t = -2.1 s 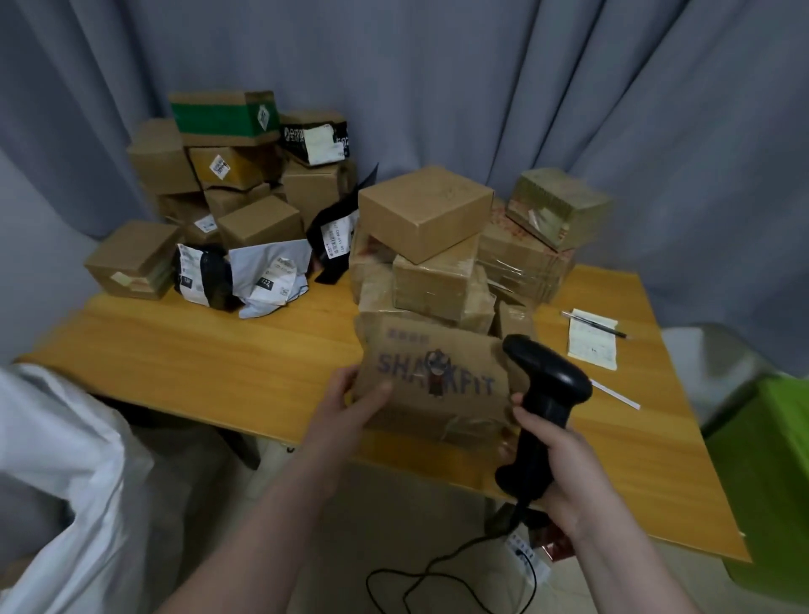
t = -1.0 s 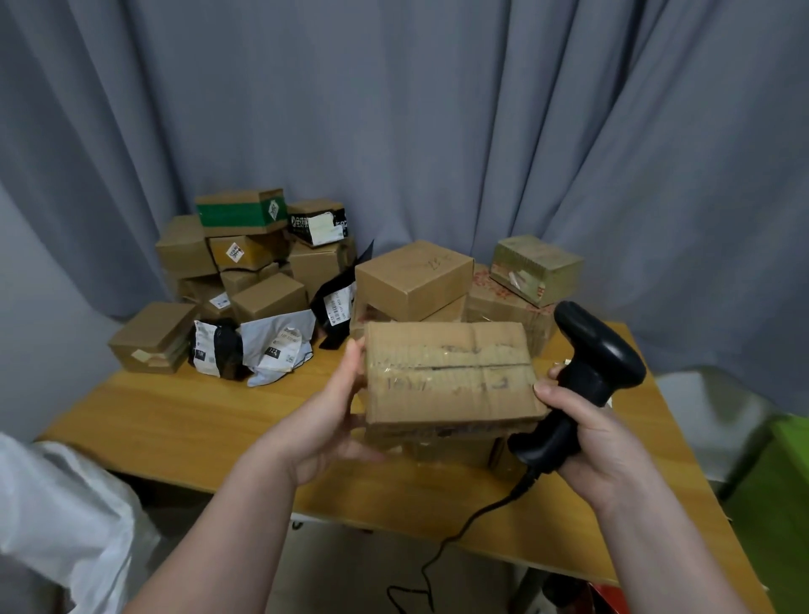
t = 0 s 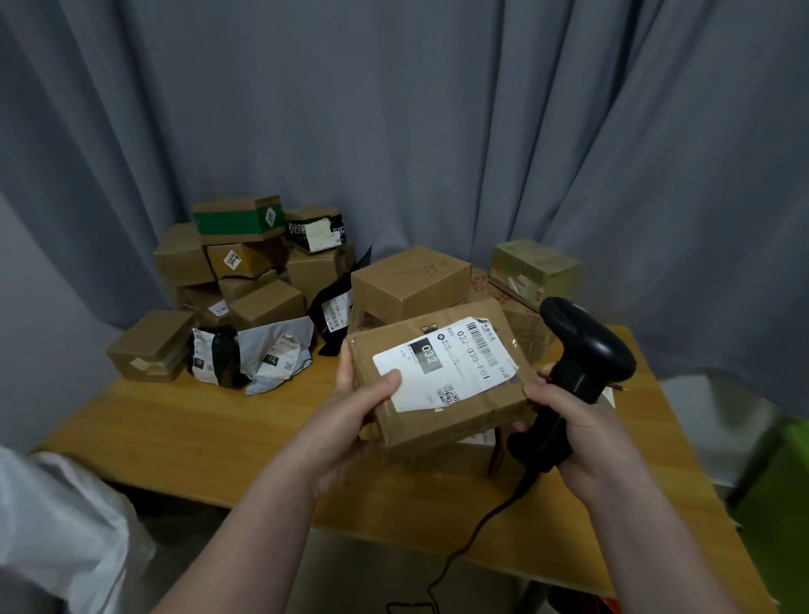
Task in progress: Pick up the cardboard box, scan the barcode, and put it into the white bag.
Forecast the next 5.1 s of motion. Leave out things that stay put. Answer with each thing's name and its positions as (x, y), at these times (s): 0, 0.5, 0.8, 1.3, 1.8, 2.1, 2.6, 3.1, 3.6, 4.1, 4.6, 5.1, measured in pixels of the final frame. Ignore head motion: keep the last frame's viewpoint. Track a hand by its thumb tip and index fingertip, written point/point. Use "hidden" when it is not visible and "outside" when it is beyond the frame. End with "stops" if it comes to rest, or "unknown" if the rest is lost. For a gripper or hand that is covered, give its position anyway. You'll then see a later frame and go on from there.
black barcode scanner: (571, 380) (571, 378) (542, 384) (531, 378) (477, 374) (391, 371) (196, 411) (28, 556) outside (78, 581) (408, 465) (556, 439)
SHARKFIT cardboard box: (439, 373) (415, 354) (400, 349) (386, 350) (323, 347) (260, 352) (99, 396) outside outside hidden hidden hidden
left hand: (411, 380)/(373, 328) (396, 386)/(355, 342) (395, 386)/(328, 347) (382, 389)/(311, 346) (318, 391)/(247, 360) (248, 403)/(187, 380) (66, 450)/(14, 430) outside outside (6, 572)/(21, 543) (313, 448)/(323, 430) (469, 427)/(466, 400)
right hand: (514, 392)/(532, 376) (534, 361)/(539, 351) (519, 350)/(502, 365) (509, 342)/(490, 364) (455, 332)/(440, 359) (369, 333)/(360, 358) (154, 385)/(167, 400) outside outside (28, 595)/(54, 573) (377, 457)/(387, 456) (528, 427)/(533, 426)

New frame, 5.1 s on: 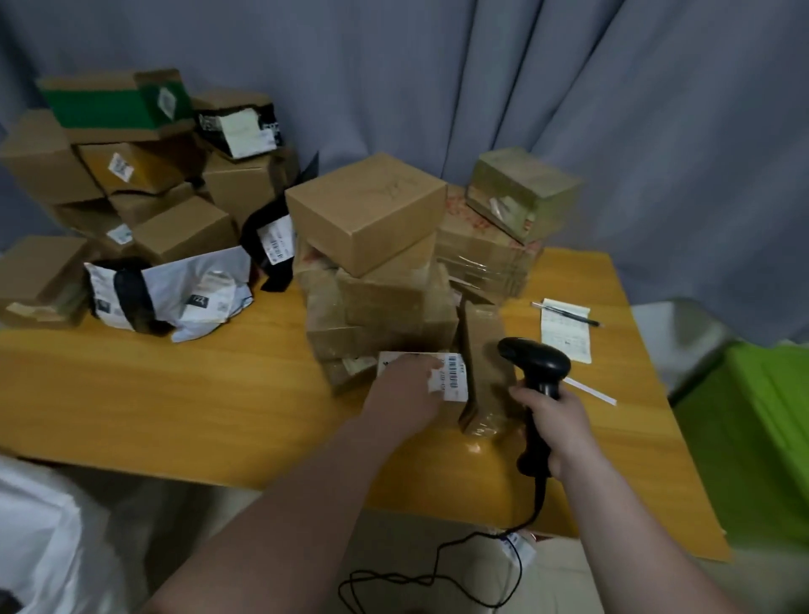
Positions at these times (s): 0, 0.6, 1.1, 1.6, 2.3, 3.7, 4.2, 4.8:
black barcode scanner: (538, 399) (545, 412) (598, 400) (619, 372) (628, 359) (199, 460) outside outside
long narrow cardboard box: (485, 367) (483, 356) (521, 370) (529, 341) (485, 308) (130, 335) outside outside
left hand: (440, 388)/(437, 354) (525, 414)/(473, 375) (494, 386)/(495, 363) (565, 376)/(495, 347) (514, 377)/(487, 334) (109, 422)/(55, 382) outside outside
right hand: (508, 386)/(513, 383) (521, 396)/(519, 395) (570, 382)/(569, 378) (587, 356)/(584, 345) (586, 339)/(579, 326) (107, 441)/(144, 426) outside outside

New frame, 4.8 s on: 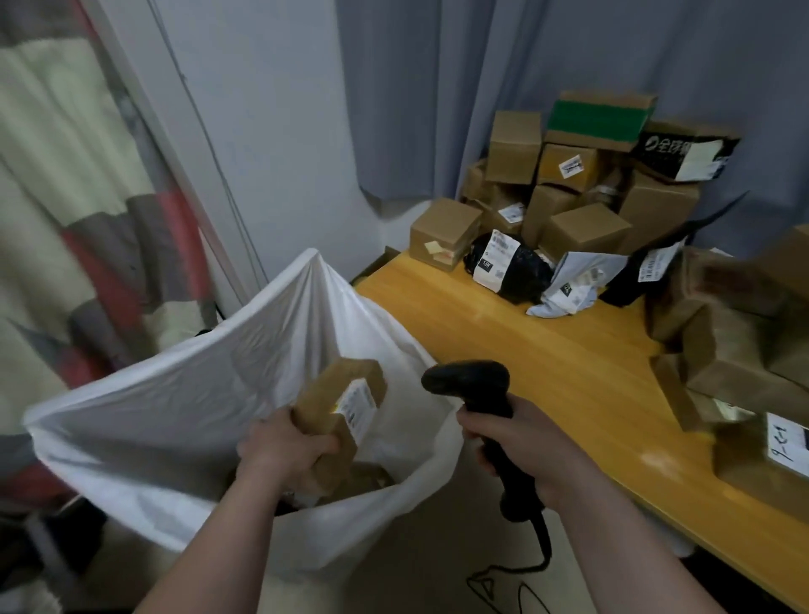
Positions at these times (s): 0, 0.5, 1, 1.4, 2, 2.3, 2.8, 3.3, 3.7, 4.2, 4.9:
black barcode scanner: (490, 430) (526, 451) outside outside outside outside outside outside outside outside (496, 406)
long narrow cardboard box: (334, 424) (342, 440) (351, 455) (351, 455) hidden hidden hidden hidden hidden hidden hidden
small cardboard box labeled 220 / 3-2-6: (769, 458) (769, 458) (769, 458) outside outside outside outside outside outside (635, 328) (341, 415)
left hand: (349, 443)/(306, 425) (391, 421)/(383, 396) (683, 418)/(674, 390) outside outside outside outside outside outside (643, 331)/(662, 364) (350, 396)/(313, 389)
right hand: (454, 414)/(456, 413) (488, 434)/(490, 436) (778, 470)/(780, 464) outside outside outside outside outside outside outside (462, 389)/(465, 393)

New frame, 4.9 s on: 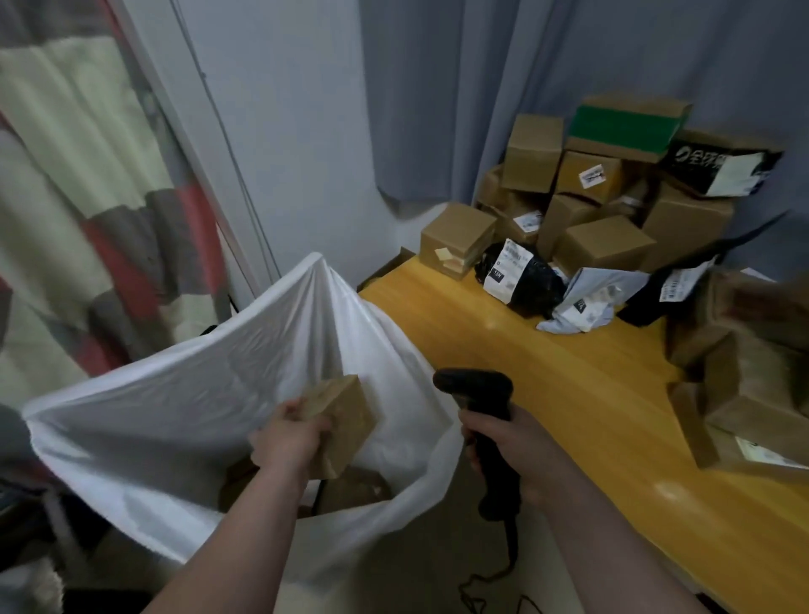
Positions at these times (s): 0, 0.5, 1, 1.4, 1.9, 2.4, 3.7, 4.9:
black barcode scanner: (488, 433) (587, 424) outside outside outside outside outside outside
left hand: (341, 409)/(307, 397) (474, 354)/(472, 336) outside outside outside outside outside outside
right hand: (453, 412)/(457, 416) (550, 399)/(552, 402) outside outside outside outside outside outside

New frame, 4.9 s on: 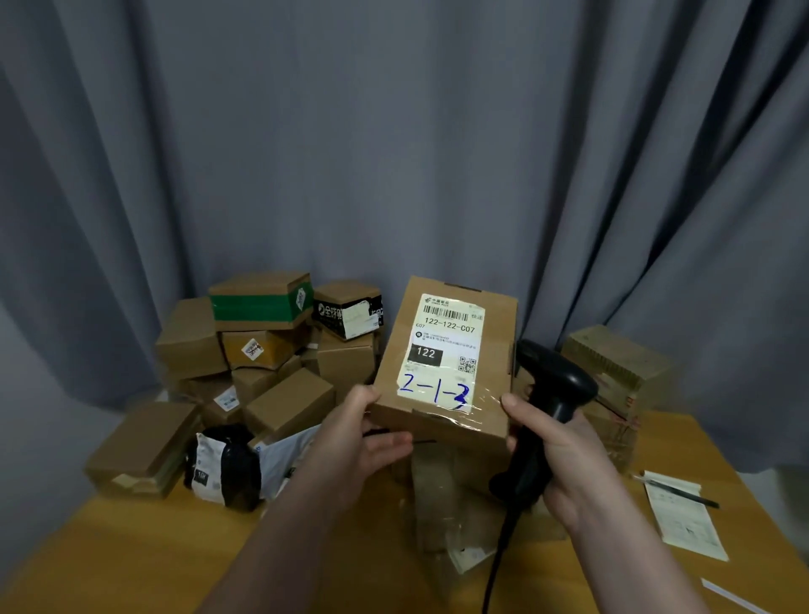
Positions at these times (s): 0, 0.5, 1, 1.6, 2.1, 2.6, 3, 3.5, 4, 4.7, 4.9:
black barcode scanner: (541, 420) (563, 400) (542, 413) (444, 456) outside outside outside outside (519, 536) (660, 505) (673, 493)
flat cardboard box labeled 122 / 2-1-3: (447, 361) (434, 364) (431, 364) (328, 446) outside outside outside hidden hidden hidden hidden
taped cardboard box labeled 070: (480, 466) (480, 466) (480, 466) (480, 466) (480, 466) (480, 466) (480, 466) (480, 466) (480, 466) (498, 423) (514, 415)
left hand: (380, 389)/(392, 394) (400, 424)/(394, 406) (396, 426)/(390, 406) (287, 502)/(280, 497) outside outside outside outside (401, 546)/(396, 498) (558, 476)/(487, 408) (568, 504)/(509, 413)
right hand: (503, 403)/(513, 383) (534, 368)/(529, 363) (509, 379)/(495, 367) (409, 447)/(397, 446) outside outside outside outside (482, 520)/(485, 511) (627, 484)/(623, 475) (642, 463)/(633, 456)

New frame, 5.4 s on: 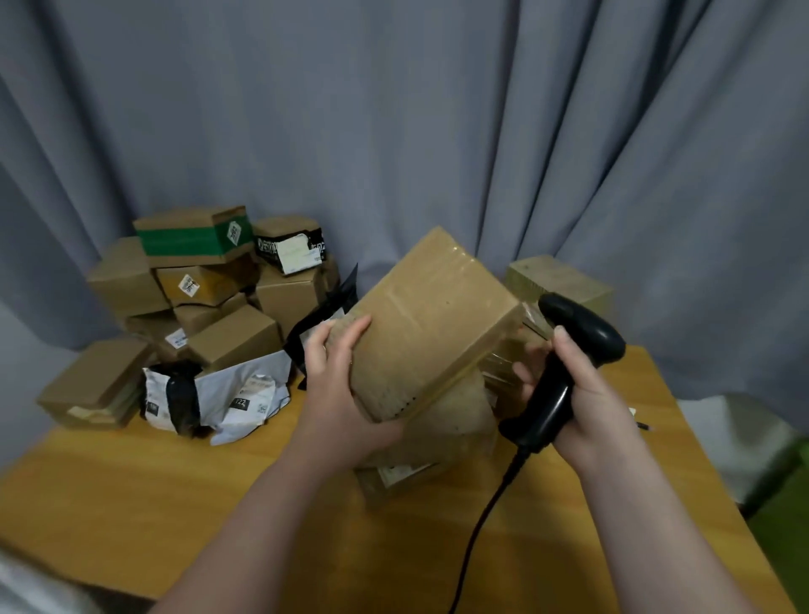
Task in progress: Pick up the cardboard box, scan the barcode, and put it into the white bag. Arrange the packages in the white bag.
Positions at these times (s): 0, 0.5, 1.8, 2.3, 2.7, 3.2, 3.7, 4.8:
black barcode scanner: (562, 370) (572, 382) (549, 408) (524, 403) (545, 397) (515, 398) (399, 406) outside
taped cardboard box labeled 070: (423, 325) (444, 360) (429, 368) (418, 348) (389, 334) (374, 339) (256, 360) outside
left hand: (411, 425)/(379, 318) (367, 329)/(325, 288) (365, 355)/(358, 354) (402, 363)/(345, 324) (375, 348)/(321, 332) (354, 355)/(306, 324) (224, 382)/(189, 350) outside
right hand: (549, 332)/(534, 336) (534, 379)/(543, 356) (519, 379)/(510, 370) (474, 399)/(486, 380) (502, 381)/(504, 370) (480, 417)/(479, 379) (372, 437)/(371, 409) outside

